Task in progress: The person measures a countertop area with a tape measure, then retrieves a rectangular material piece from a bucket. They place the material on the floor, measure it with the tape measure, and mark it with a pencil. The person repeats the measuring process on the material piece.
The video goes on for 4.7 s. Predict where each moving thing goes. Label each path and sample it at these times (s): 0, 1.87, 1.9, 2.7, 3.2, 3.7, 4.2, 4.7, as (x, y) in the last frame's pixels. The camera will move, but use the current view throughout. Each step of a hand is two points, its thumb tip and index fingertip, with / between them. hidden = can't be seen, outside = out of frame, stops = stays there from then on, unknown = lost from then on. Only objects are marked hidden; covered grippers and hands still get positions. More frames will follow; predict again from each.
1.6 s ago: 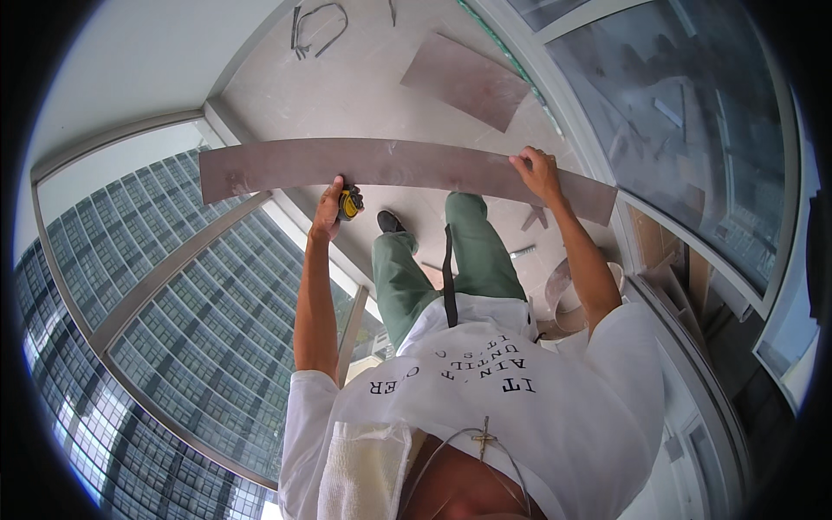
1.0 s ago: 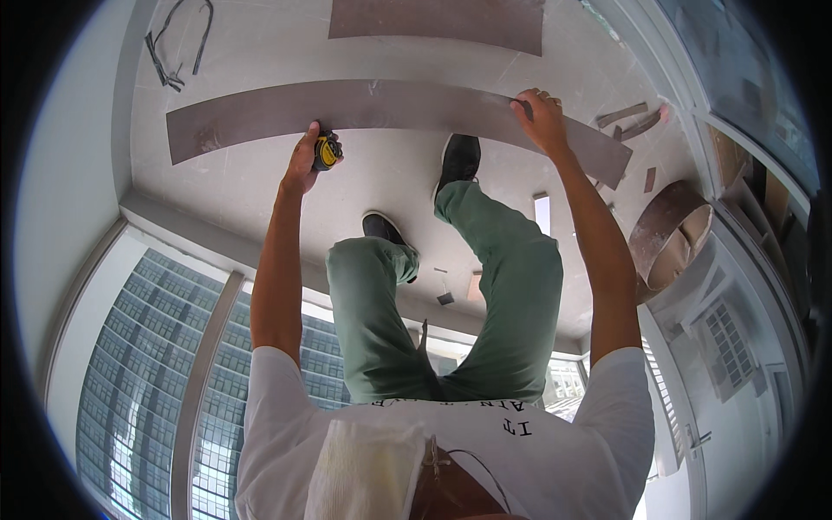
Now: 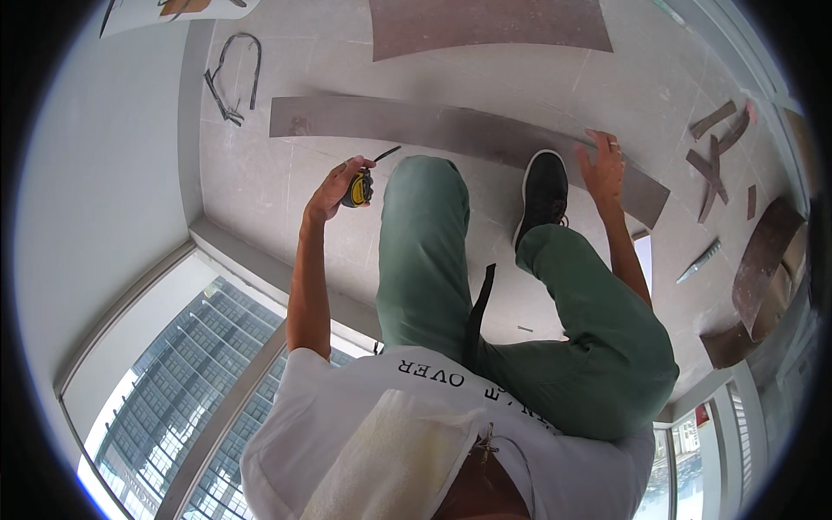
yellow and black tape measure: (358, 188) (623, 182) (625, 186) (660, 201) (643, 191) (467, 162) (460, 168) (451, 196)
left hand: (360, 153)/(373, 165) (278, 115)/(276, 114) (278, 114)/(276, 114) (277, 109)/(275, 109) (267, 117)/(265, 112) (441, 96)/(444, 78) (454, 155)/(460, 142) (442, 192)/(448, 187)
right hand: (571, 147)/(581, 127) (632, 209)/(623, 176) (632, 209)/(624, 177) (661, 220)/(656, 188) (665, 216)/(657, 176) (454, 169)/(461, 153) (453, 135)/(450, 140) (461, 131)/(464, 140)

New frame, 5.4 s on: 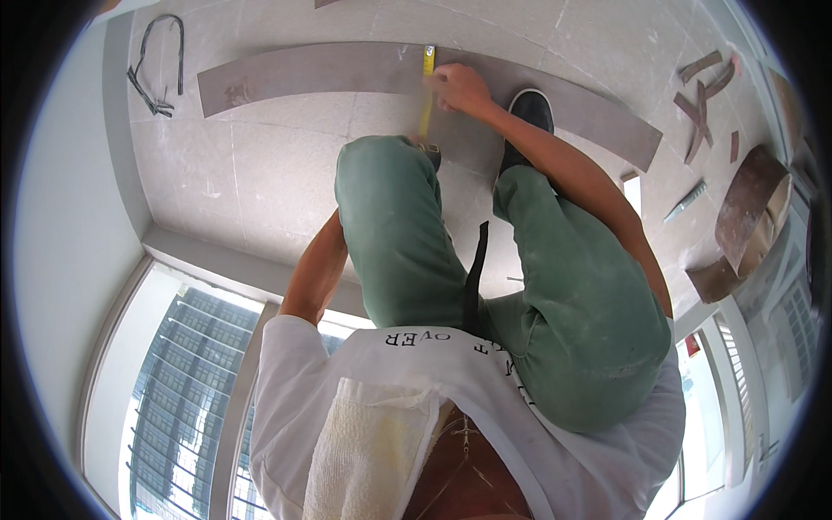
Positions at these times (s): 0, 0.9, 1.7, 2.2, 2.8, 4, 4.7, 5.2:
long brown laminate strip: (422, 70) (422, 70) (422, 70) (422, 70) (422, 70) (440, 71) (465, 18) (438, 36)
yellow and black tape measure: (429, 155) (413, 105) (451, 79) (591, 112) (665, 151) (652, 185) stops
left hand: (418, 149)/(421, 152) (392, 76)/(414, 76) (431, 59)/(449, 63) (287, 51)/(301, 42) (342, 93)/(348, 48) (318, 84)/(331, 59) (263, 20)/(255, 29) (295, 29)/(286, 33)
right hand: (426, 81)/(436, 94) (401, 87)/(405, 54) (440, 93)/(444, 50) (587, 128)/(576, 94) (653, 154)/(672, 132) (655, 125)/(650, 107) (668, 87)/(663, 74) (670, 111)/(668, 96)

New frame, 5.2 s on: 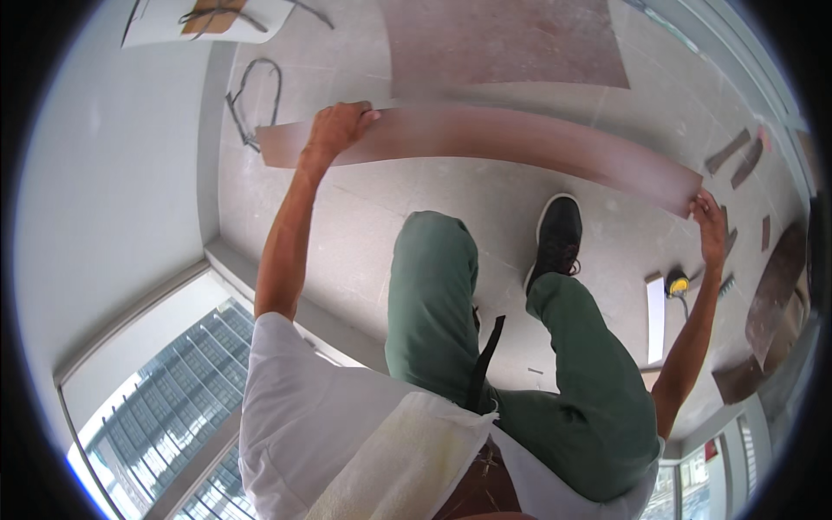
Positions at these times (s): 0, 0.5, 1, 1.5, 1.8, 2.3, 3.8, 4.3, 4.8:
long brown laminate strip: (494, 134) (537, 147) (544, 142) (541, 152) (554, 154) (585, 133) hidden hidden outside
left hand: (372, 115)/(365, 116) (438, 125)/(430, 125) (444, 124)/(437, 123) (442, 131)/(429, 114) (432, 136)/(407, 125) (415, 151)/(402, 122) unknown
right hand: (693, 205)/(694, 190) (721, 213)/(724, 200) (729, 216)/(732, 203) (726, 212)/(733, 201) (717, 228)/(745, 207) (764, 259)/(806, 248) unknown

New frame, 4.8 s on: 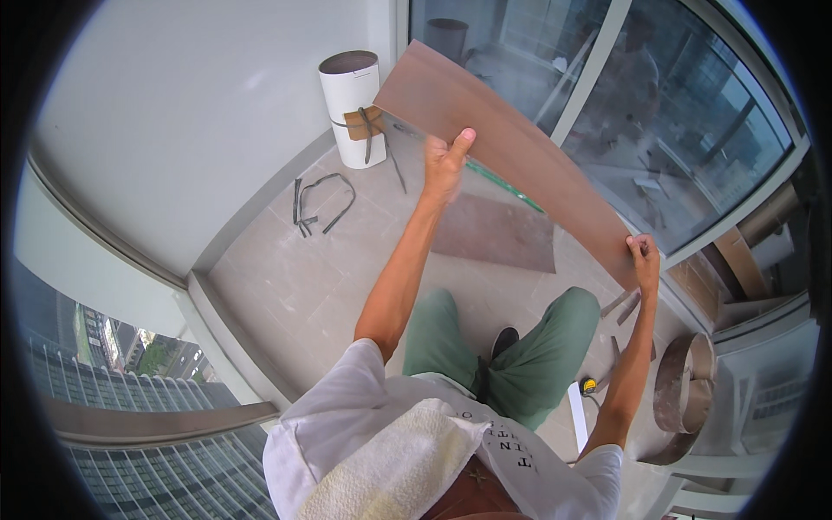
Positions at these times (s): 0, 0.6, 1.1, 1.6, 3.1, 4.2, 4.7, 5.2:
long brown laminate strip: (520, 149) (541, 181) (554, 211) (570, 234) (539, 142) (643, 198) (604, 248) (585, 266)
left hand: (472, 133)/(464, 110) (474, 157)/(463, 132) (447, 158)/(438, 133) (410, 169)/(409, 149) (501, 83)/(492, 52) (566, 114)/(583, 120) (502, 201)/(489, 200) (503, 196)/(485, 207)
right hand: (630, 238)/(634, 246) (651, 256)/(655, 261) (650, 271)/(652, 266) (640, 262)/(642, 259) (605, 253)/(606, 250) (669, 210)/(664, 190) (717, 286)/(717, 278) (695, 309)/(692, 302)

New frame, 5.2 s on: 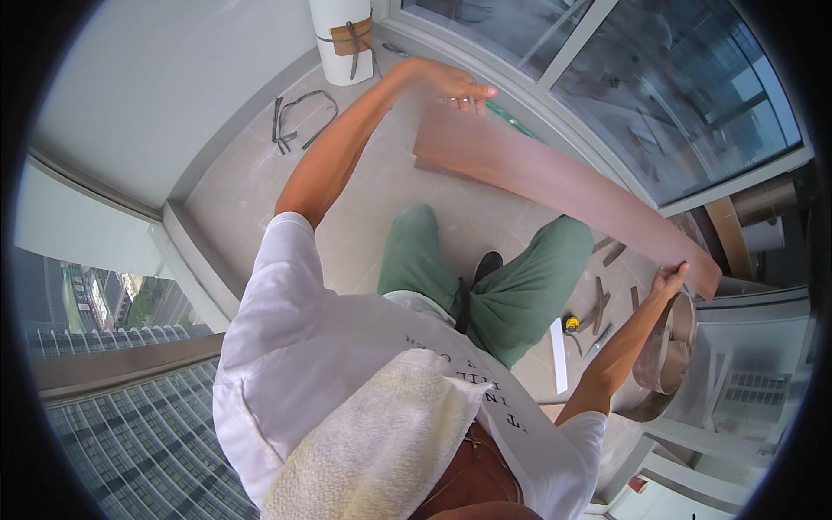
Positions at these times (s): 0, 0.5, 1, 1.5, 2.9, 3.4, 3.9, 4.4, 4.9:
long brown laminate strip: (578, 191) (561, 195) (553, 218) (583, 226) (549, 260) (517, 262) (478, 274) (464, 281) (458, 267)
yellow and black tape measure: (571, 322) (571, 322) (571, 322) (571, 322) (571, 322) (571, 322) (571, 322) (569, 325) (577, 290)
left hand: (498, 98)/(476, 113) (465, 130)/(460, 125) (463, 153)/(467, 153) (500, 154)/(508, 154) (477, 207)/(491, 178) (437, 212)/(432, 207) (395, 206)/(396, 202) (374, 197)/(376, 192) (458, 214)/(462, 210)
right hand: (687, 263)/(684, 255) (672, 256)/(670, 249) (655, 266)/(653, 259) (678, 286)/(676, 278) (650, 308)/(648, 309) (609, 286)/(608, 294) (567, 264)/(584, 269) (558, 324)/(576, 323) (567, 294)/(588, 292)

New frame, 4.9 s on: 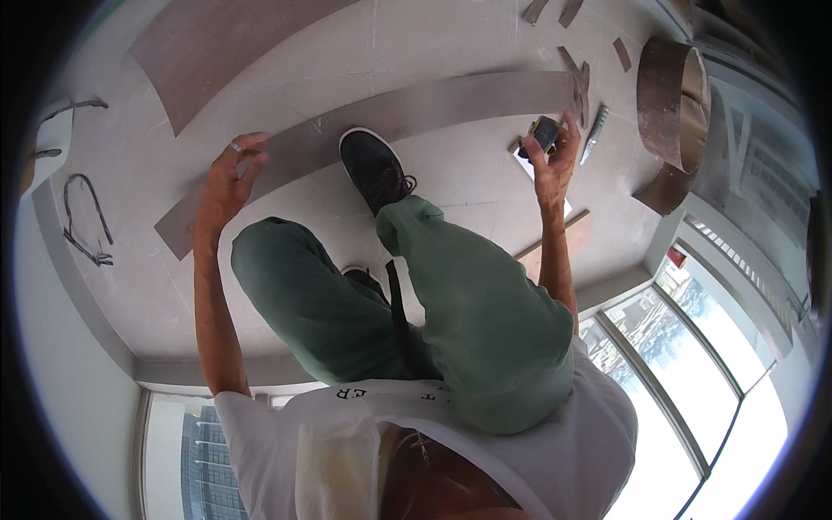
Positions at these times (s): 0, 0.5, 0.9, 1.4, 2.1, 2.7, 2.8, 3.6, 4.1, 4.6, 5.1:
yellow and black tape measure: (545, 134) (313, 124) (316, 155) (468, 112) (501, 94) (514, 92) (519, 93) (507, 85) (512, 85) (518, 81) (546, 78)
left hand: (261, 159)/(263, 140) (327, 127)/(322, 99) (267, 162)/(272, 153) (178, 217)/(180, 215) (169, 210)/(170, 212) stops
right hand: (527, 143)/(563, 118) (317, 145)/(304, 75) (339, 166)/(295, 128) (496, 118)/(469, 91) (528, 102)/(503, 77) (531, 104)/(508, 79) (536, 105)/(514, 80) (539, 95)/(517, 71) (533, 100)/(512, 73) (528, 90)/(508, 70) (548, 85)/(536, 67)

